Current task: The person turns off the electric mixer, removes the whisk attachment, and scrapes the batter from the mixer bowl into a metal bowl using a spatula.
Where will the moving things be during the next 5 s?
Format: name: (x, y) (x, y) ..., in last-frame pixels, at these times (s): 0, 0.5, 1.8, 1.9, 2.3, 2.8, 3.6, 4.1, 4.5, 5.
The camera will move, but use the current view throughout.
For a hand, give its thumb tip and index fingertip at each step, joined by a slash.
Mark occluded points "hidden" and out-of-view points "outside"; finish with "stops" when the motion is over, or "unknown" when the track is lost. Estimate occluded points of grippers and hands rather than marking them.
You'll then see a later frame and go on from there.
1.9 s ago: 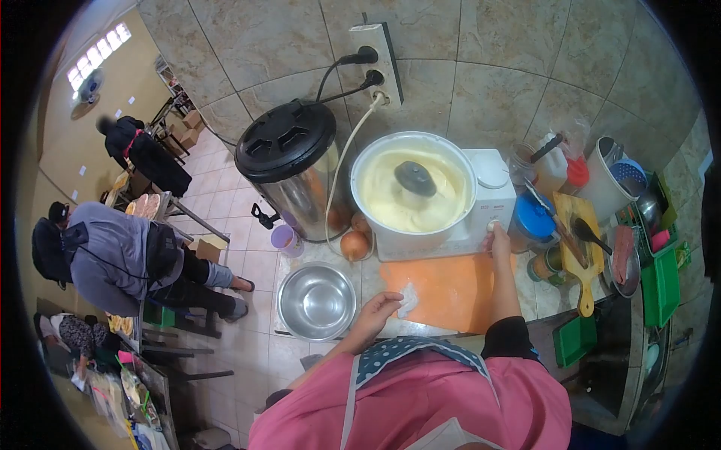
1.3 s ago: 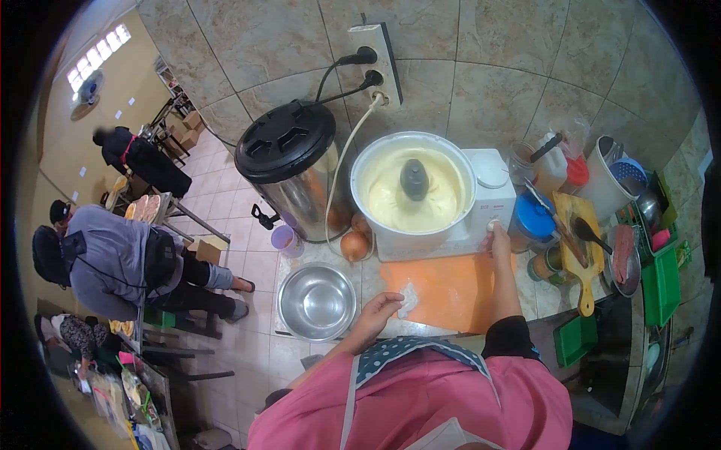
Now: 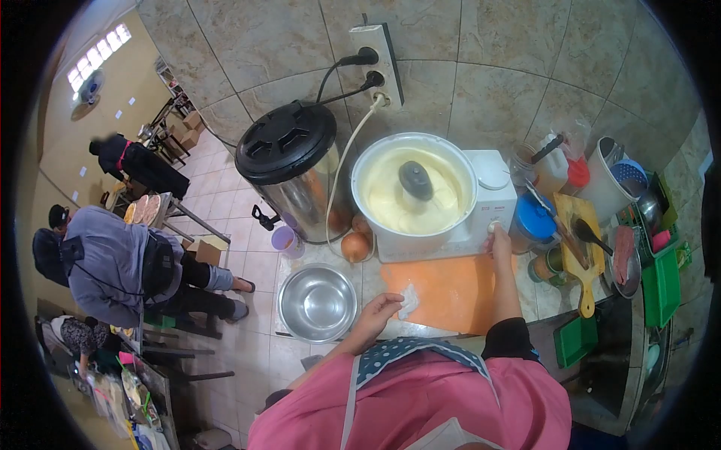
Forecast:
right hand: (498, 221)/(488, 234) (498, 222)/(488, 234) (497, 221)/(488, 236) (497, 221)/(488, 236) (497, 221)/(487, 234) (497, 222)/(488, 235) (495, 223)/(491, 234) (495, 224)/(501, 228) (406, 125)/(414, 126) (372, 99)/(380, 99)

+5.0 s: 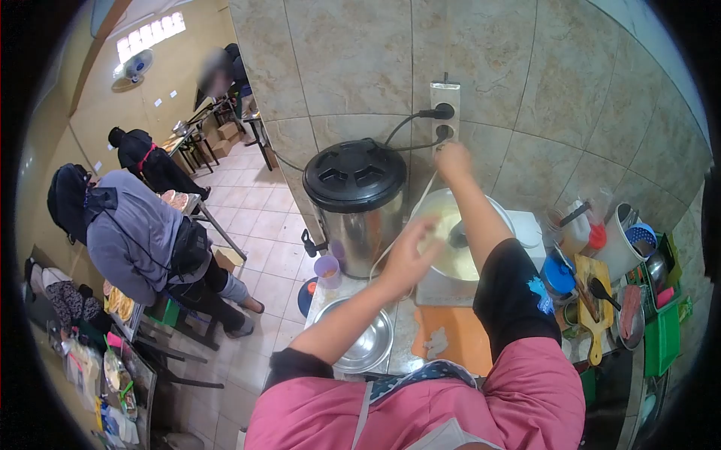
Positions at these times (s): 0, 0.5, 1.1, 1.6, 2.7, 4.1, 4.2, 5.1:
white mixer bowl: (453, 242) (453, 242) (453, 242) (453, 242) (456, 243) (495, 310) (501, 328) (506, 341)
double wire whisk attachment with gray hub: (457, 235) (457, 235) (457, 235) (457, 235) (457, 235) (457, 235) (457, 235) (501, 335)
cream power plug with cord: (443, 150) (444, 154) (446, 161) (410, 202) hidden hidden hidden hidden
left hand: (436, 240)/(435, 219) (439, 143)/(434, 135) (425, 142)/(422, 136) (408, 214)/(410, 200) (408, 207)/(432, 211) (459, 275)/(463, 260) (467, 300)/(471, 283) (470, 329)/(464, 321)
right hand: (437, 153)/(443, 154) (437, 160)/(440, 161) (444, 170)/(453, 173) (413, 190)/(426, 179) (509, 225)/(511, 226) (564, 296)/(563, 293) (567, 316)/(566, 313) (510, 348)/(524, 326)

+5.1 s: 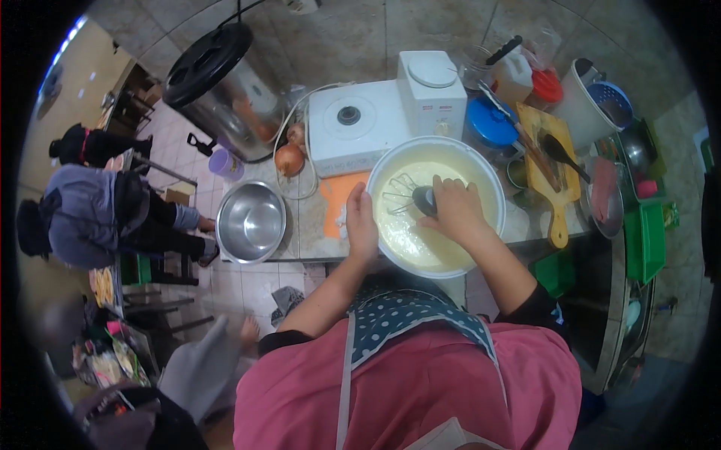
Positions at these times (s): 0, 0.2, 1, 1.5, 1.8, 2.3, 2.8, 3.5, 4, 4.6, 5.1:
double wire whisk attachment with gray hub: (421, 199) (419, 197) (468, 190) (482, 192) (488, 197) (475, 191) (483, 197) (494, 207) (499, 217) (512, 238) (512, 241)
right hand: (425, 216)/(441, 186) (427, 217)/(434, 191) (476, 211)/(491, 173) (495, 210)/(512, 181) (499, 214)/(520, 187) (485, 217)/(512, 187) unknown

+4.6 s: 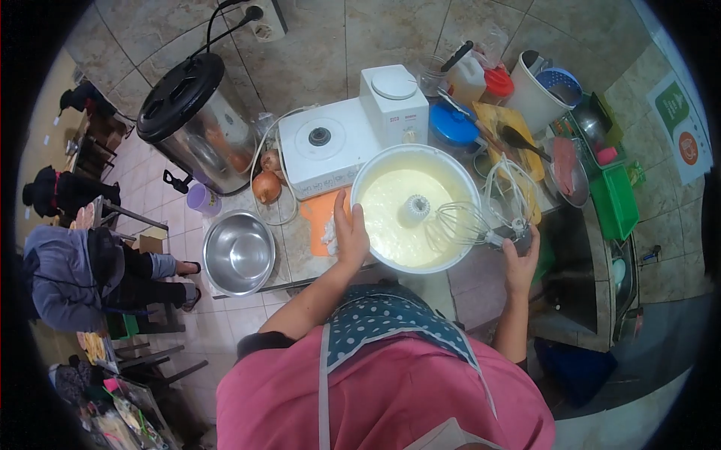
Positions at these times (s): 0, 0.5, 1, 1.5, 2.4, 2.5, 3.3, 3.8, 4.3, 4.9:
double wire whisk attachment with gray hub: (493, 220) (493, 223) (493, 224) (495, 232) (487, 204) (486, 203) (646, 268) (614, 282) (624, 277) (624, 277)
left hand: (356, 207)/(341, 193) (356, 206)/(343, 193) (357, 207)/(344, 192) (330, 223)/(323, 202) (318, 228)/(317, 206) (320, 230)/(318, 206) (564, 248)/(568, 233) (591, 245)/(588, 237) (584, 246)/(583, 239) (560, 262)/(570, 255)
right hand: (505, 239)/(525, 221) (501, 243)/(521, 222) (500, 245)/(522, 224) (494, 259)/(517, 239) (476, 229)/(505, 213) (477, 228)/(506, 212) (642, 278)/(642, 277) (621, 289)/(614, 290) (622, 263)/(622, 261) (583, 242)/(578, 237)

